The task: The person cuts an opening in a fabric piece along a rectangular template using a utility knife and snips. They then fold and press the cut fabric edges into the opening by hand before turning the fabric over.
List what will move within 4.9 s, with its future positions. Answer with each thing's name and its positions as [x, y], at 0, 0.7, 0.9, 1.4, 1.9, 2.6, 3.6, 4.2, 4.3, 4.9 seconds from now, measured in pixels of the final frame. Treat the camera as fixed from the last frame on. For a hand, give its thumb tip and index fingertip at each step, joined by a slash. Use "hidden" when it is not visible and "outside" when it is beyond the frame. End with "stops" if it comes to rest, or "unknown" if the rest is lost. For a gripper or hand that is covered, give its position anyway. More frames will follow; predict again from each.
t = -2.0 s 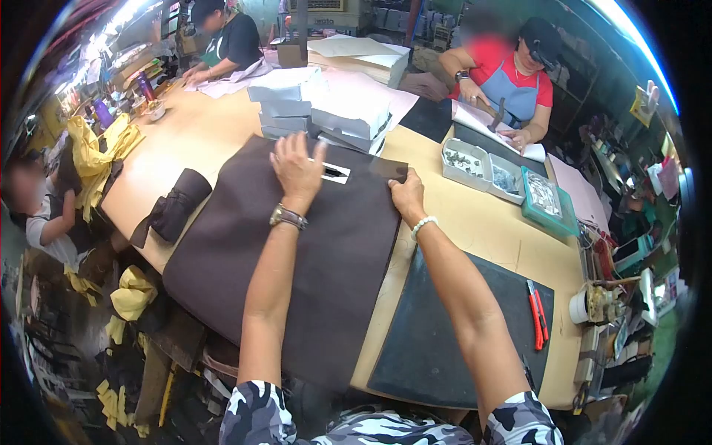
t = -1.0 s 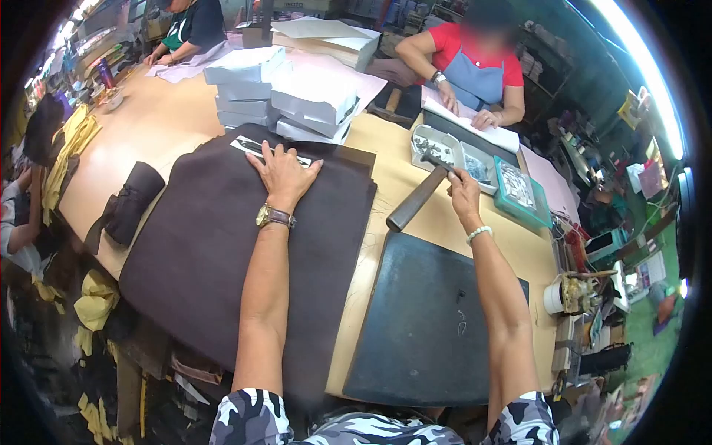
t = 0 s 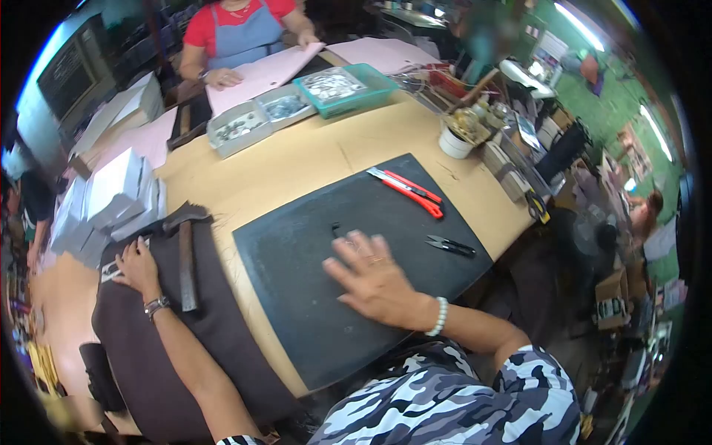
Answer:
black thread snips: [452, 246] [482, 203] [476, 210] stops
small bunch of thread scraps: [335, 231] [335, 231] [335, 231] [349, 243] [356, 245] [356, 246] [358, 244] [333, 224] [328, 211] [319, 208]
left hand: [140, 240]/[133, 242] [253, 227]/[231, 209] [354, 259]/[322, 225] [337, 228]/[328, 224] [356, 248]/[350, 234] [356, 240]/[346, 236] [356, 248]/[348, 245] [333, 226]/[325, 231] [326, 214]/[317, 216] [318, 211]/[307, 202]
right hand: [346, 300]/[331, 263] [489, 213]/[492, 212] [488, 216]/[494, 210] [472, 242]/[474, 234] [472, 242]/[472, 236] [472, 243]/[471, 236] [472, 243]/[471, 237] [454, 246]/[455, 238] [419, 254]/[419, 249] [344, 233]/[349, 228]

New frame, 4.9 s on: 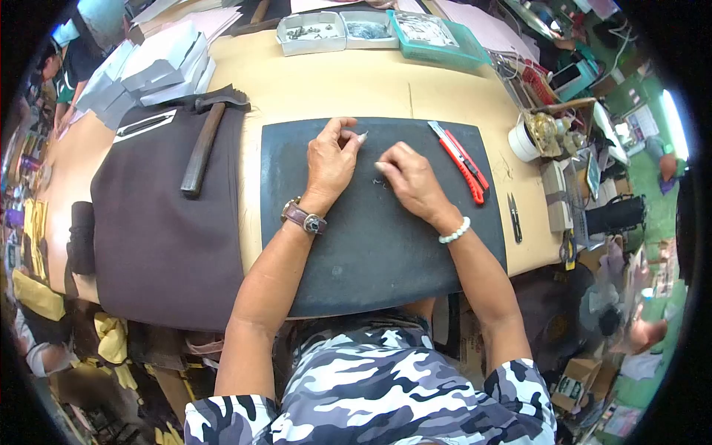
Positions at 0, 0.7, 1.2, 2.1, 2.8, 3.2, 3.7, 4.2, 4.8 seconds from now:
right hand: [378, 171]/[385, 169] [384, 172]/[387, 168] [387, 192]/[391, 192] [391, 185]/[395, 182] [380, 186]/[384, 184] [376, 182]/[380, 180] [382, 180]/[385, 176] [422, 143]/[425, 140] [430, 147]/[433, 145]

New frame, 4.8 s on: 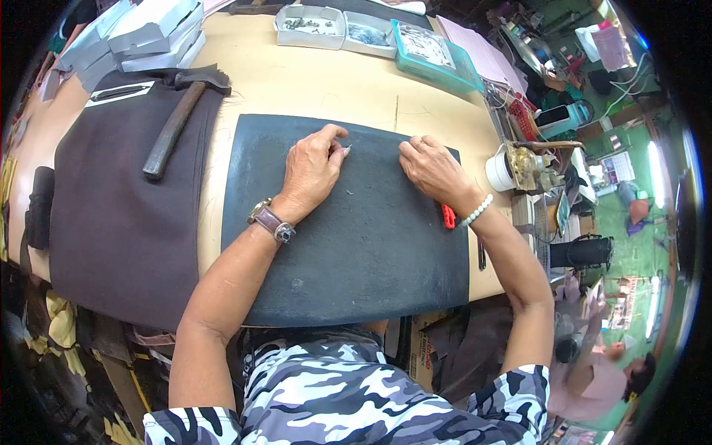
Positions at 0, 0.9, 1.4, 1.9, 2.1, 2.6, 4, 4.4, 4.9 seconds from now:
dark brown fabric piece with white rectangular template: [467, 345] [467, 345] [467, 345] [467, 345] [467, 351] [494, 368] [130, 309] [69, 300] [292, 211]
left hand: [342, 150]/[341, 136] [443, 256]/[451, 245] [427, 356]/[433, 353] [421, 349]/[425, 341] [422, 354]/[426, 346] [472, 383]/[494, 366] unknown
right hand: [411, 165]/[414, 163] [445, 351]/[432, 360] [401, 385]/[404, 385] [433, 405]/[425, 401] [436, 408]/[430, 407] [489, 378]/[494, 379] [231, 326]/[223, 312] [135, 433]/[110, 420] [418, 256]/[429, 245]

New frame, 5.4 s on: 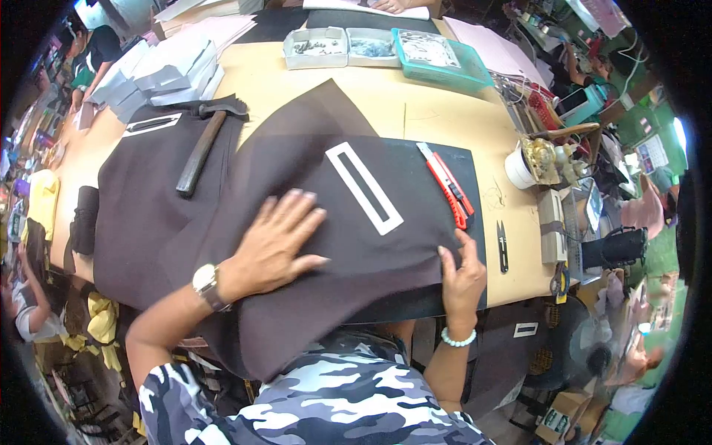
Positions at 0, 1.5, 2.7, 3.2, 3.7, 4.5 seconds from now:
dark brown fabric piece with white rectangular template: [317, 228] [294, 226] stops
red utility knife: [447, 186] [447, 186] [448, 188] [443, 177] [389, 196] [382, 175]
left hand: [320, 262]/[317, 211] [399, 342]/[435, 309] [407, 264]/[409, 212] [376, 208]/[348, 148] [373, 207]/[342, 146] [378, 212]/[343, 147]
right hand: [443, 248]/[460, 231] [464, 262]/[495, 250] [465, 227]/[478, 220] [435, 196]/[452, 178] [395, 211]/[386, 179] [391, 185]/[379, 169]

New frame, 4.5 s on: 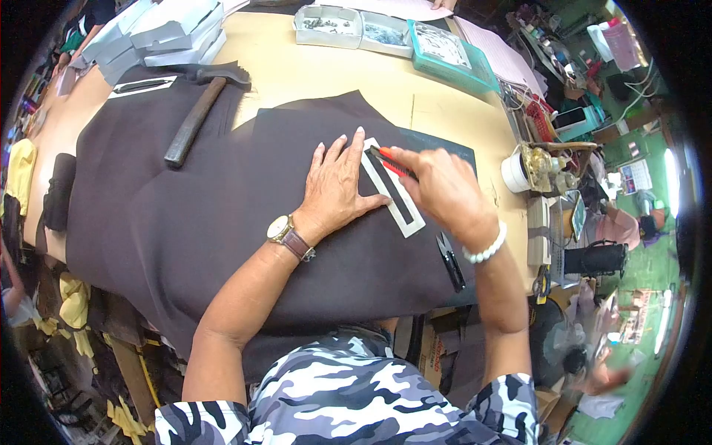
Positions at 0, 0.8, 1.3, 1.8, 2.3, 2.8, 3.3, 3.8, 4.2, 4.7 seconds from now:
dark brown fabric piece with white rectangular template: [273, 211] [273, 211] [273, 211] [299, 218] [299, 229] [299, 255] [312, 260] [320, 265] stops
black thread snips: [449, 263] [449, 263] [449, 263] [449, 263] [462, 257] [404, 239] [426, 247] [432, 247] [436, 249] [432, 253]
red utility knife: [396, 164] [415, 199] [434, 236] [453, 165] [461, 183] stops
left hand: [386, 201]/[357, 129] [385, 202]/[357, 130] [380, 182]/[346, 116] [283, 122]/[273, 120] [325, 138]/[331, 136] [379, 194]/[373, 189] [404, 204]/[404, 200] [414, 216]/[414, 210] [416, 220]/[416, 215] [415, 223]/[414, 220]
right hand: [409, 175]/[397, 157] [434, 207]/[415, 185] [455, 254]/[441, 225] [457, 174]/[471, 162] [464, 260]/[467, 253] [408, 238]/[394, 229] [435, 239]/[432, 236] [443, 235]/[442, 233] [449, 239]/[445, 236] [439, 242]/[440, 238]

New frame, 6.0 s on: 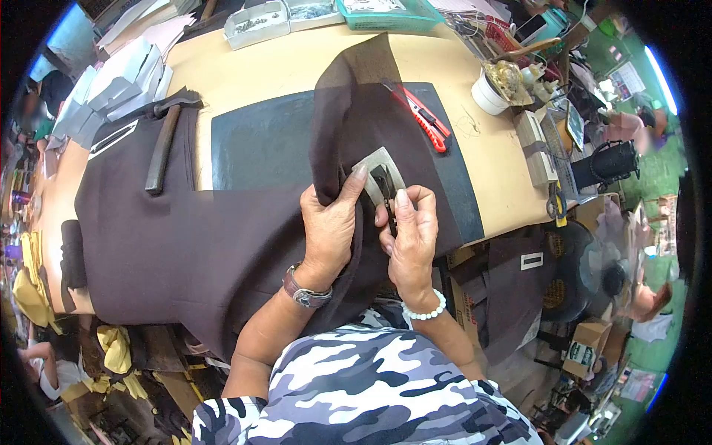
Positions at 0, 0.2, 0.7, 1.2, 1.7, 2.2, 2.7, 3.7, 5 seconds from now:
dark brown fabric piece with white rectangular template: [289, 245] [289, 243] [305, 229] [305, 210] [310, 217] [273, 242] [256, 245] [260, 284] [255, 212]
black thread snips: [388, 202] [388, 206] [447, 182] [446, 178] [446, 178] [446, 178] [446, 178] [446, 178] [378, 200]
left hand: [360, 169]/[364, 170] [361, 169]/[366, 172] [303, 138]/[302, 134] [310, 141]/[310, 136] [314, 142]/[314, 137] [348, 173]/[354, 168] [341, 188]/[348, 180] [290, 223]/[287, 216] [337, 168]/[338, 157]
right hand: [400, 193]/[399, 195] [398, 194]/[399, 196] [438, 177]/[449, 166] [442, 237]/[435, 237] [418, 260]/[423, 259] [378, 200]/[373, 175] [358, 184]/[365, 175] [360, 232]/[345, 219] [389, 191]/[389, 182]

